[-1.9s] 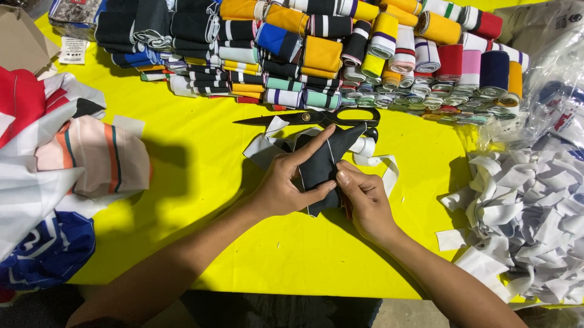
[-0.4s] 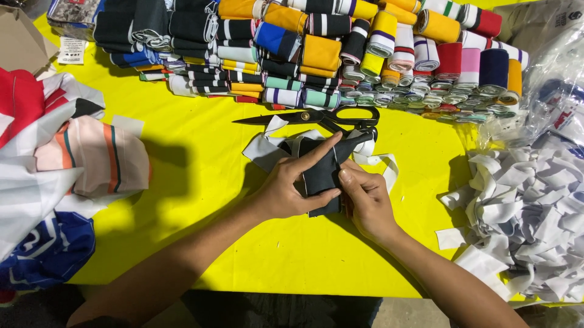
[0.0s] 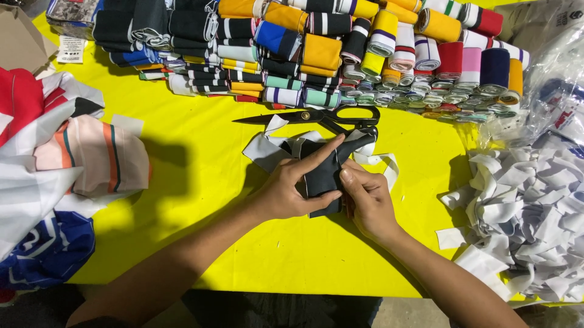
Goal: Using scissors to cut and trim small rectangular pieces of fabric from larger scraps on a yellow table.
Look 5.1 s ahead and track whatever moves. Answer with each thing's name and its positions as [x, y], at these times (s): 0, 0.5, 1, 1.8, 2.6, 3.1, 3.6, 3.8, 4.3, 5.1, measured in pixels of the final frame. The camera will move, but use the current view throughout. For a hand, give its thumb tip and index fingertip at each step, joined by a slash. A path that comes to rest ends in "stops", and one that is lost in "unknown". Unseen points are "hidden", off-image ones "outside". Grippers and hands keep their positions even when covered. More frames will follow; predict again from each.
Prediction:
black and white fabric piece: [323, 173] [314, 163] [324, 164] [317, 159] [326, 163] [324, 163] [325, 166] [325, 166] [324, 165] [326, 170]
red-handled thread snips: [345, 188] [356, 175] [366, 166] [338, 172] [345, 176] stops
left hand: [337, 194]/[346, 137] [318, 155]/[318, 114] [326, 171]/[330, 120] [315, 153]/[315, 119] [335, 180]/[333, 124] [333, 177]/[331, 120] [336, 183]/[332, 125] [337, 185]/[336, 126] [334, 181]/[332, 125] [335, 190]/[337, 131]
right hand: [342, 171]/[322, 189] [367, 161]/[330, 165] [341, 169]/[337, 173] [344, 175]/[329, 199] [359, 176]/[331, 214] [356, 176]/[327, 215] [356, 175]/[328, 212] [356, 177]/[326, 210] stops

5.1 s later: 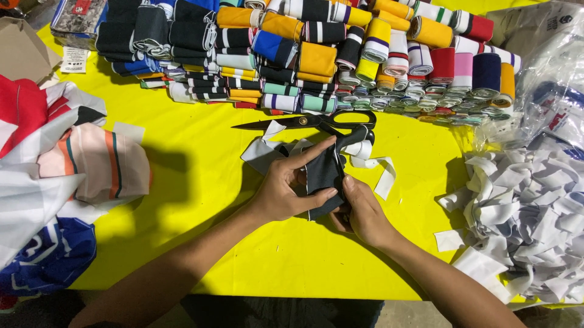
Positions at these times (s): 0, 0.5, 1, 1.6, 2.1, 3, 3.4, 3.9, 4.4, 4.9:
black and white fabric piece: [324, 173] [326, 176] [326, 177] [310, 157] [324, 165] [320, 171] [316, 175] [324, 176] [328, 173] [317, 167]
red-handled thread snips: [343, 180] [345, 181] [346, 181] [372, 172] [387, 167] [382, 171] [379, 173] [385, 173] [395, 160] [364, 167]
left hand: [334, 193]/[334, 135] [334, 199]/[339, 143] [337, 201]/[341, 141] [303, 144]/[294, 111] [307, 154]/[311, 122] [319, 158]/[320, 123] [324, 161]/[335, 139] [318, 161]/[326, 151] [320, 157]/[332, 151] [313, 153]/[315, 134]
right hand: [352, 180]/[325, 210] [353, 179]/[327, 209] [354, 178]/[330, 206] [361, 178]/[353, 196] [348, 170]/[371, 180] [339, 170]/[366, 183] [337, 171]/[364, 188] [347, 165]/[371, 181] [367, 147]/[380, 166] [376, 170]/[355, 185]

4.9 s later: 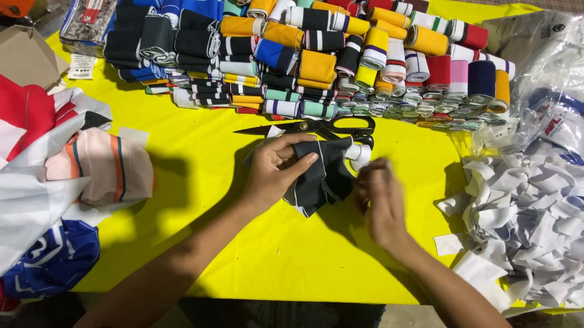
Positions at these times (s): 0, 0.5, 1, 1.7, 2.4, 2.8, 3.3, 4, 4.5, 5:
red-handled thread snips: [365, 171] [334, 178] stops
left hand: [315, 158]/[317, 140] [320, 166]/[316, 135] [321, 170]/[320, 140] [323, 172]/[321, 141] [325, 178]/[322, 143] [325, 178]/[322, 143] [325, 178]/[322, 145] [328, 188]/[326, 147] [328, 190]/[328, 149] [319, 170]/[319, 134]
right hand: [377, 175]/[356, 190] [339, 182]/[318, 207] [335, 185]/[314, 177] [334, 186]/[317, 173] [336, 184]/[322, 165] [334, 186]/[325, 165] [335, 185]/[323, 166] [337, 184]/[324, 170] [339, 184]/[325, 170] [336, 181]/[316, 188]

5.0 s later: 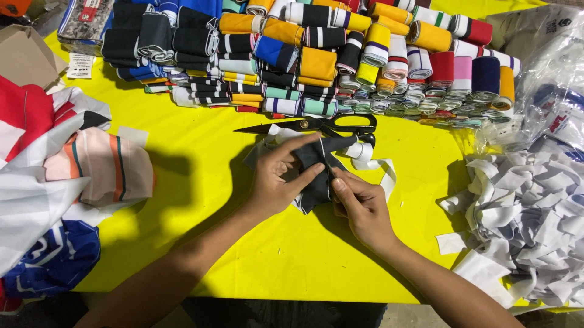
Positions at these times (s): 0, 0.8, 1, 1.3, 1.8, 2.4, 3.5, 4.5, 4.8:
black and white fabric piece: [317, 169] [321, 167] [320, 166] [320, 167] [321, 170] [321, 171] [323, 178] [334, 197] [328, 175]
red-handled thread snips: [333, 179] [334, 180] [334, 180] [335, 180] [337, 181] [341, 177] [385, 166] [382, 171] [393, 166]
left hand: [319, 169]/[319, 132] [325, 180]/[321, 135] [326, 180]/[320, 132] [328, 183]/[322, 132] [328, 186]/[326, 136] [325, 180]/[326, 142] [307, 150]/[309, 142] [334, 197]/[338, 173] [321, 169]/[320, 139]
right hand: [336, 180]/[316, 187] [338, 181]/[314, 187] [337, 180]/[315, 187] [339, 181]/[318, 185] [340, 183]/[321, 175] [343, 179]/[320, 176] [354, 172]/[371, 177] [357, 166]/[365, 170] [372, 161]/[376, 170]

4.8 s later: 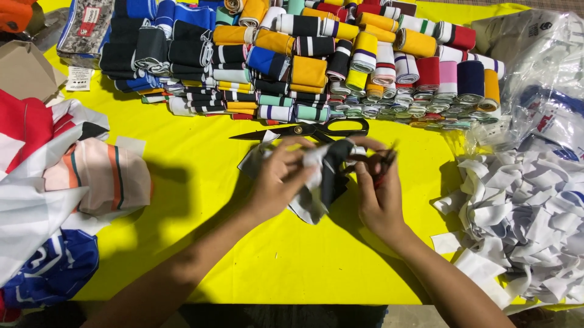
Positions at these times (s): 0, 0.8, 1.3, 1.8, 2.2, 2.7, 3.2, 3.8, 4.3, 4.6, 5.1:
red-handled thread snips: [384, 168] [370, 172] [351, 178] [332, 184] stops
left hand: [315, 172]/[313, 144] [316, 168]/[320, 156] [313, 169]/[312, 142] [312, 170]/[309, 137] [317, 178]/[316, 145] [320, 182]/[317, 148] [320, 183]/[318, 147] [321, 185]/[319, 149] [323, 189]/[321, 150] [323, 190]/[321, 151] [319, 188]/[319, 147]
right hand: [364, 164]/[369, 171] [331, 173]/[355, 181] [340, 178]/[329, 197] [339, 187]/[325, 184] [336, 185]/[324, 174] [332, 186]/[323, 173] [331, 189]/[320, 176] [332, 187]/[318, 179] [333, 187]/[320, 177] [333, 185]/[317, 191] [333, 185]/[323, 208]

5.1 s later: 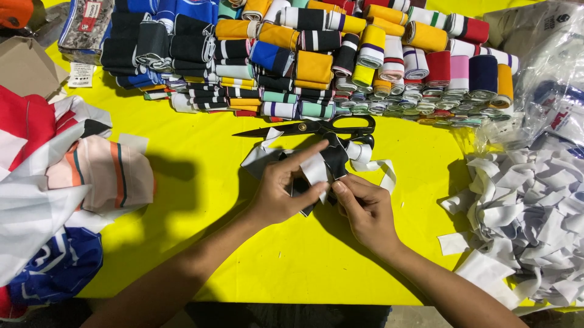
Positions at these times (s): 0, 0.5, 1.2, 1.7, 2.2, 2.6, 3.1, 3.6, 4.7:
left hand: [323, 186]/[324, 145] [325, 183]/[324, 144] [328, 188]/[330, 150] [327, 191]/[332, 149] [327, 194]/[335, 151] [322, 181]/[332, 147] [329, 184]/[330, 149] [325, 186]/[330, 151] [317, 164]/[315, 140]
right hand: [337, 183]/[327, 206] [333, 187]/[326, 208] [333, 187]/[333, 216] [333, 185]/[336, 217] [335, 187]/[336, 218] [338, 182]/[340, 215] [336, 184]/[335, 214] [336, 185]/[334, 215] [337, 184]/[339, 214]

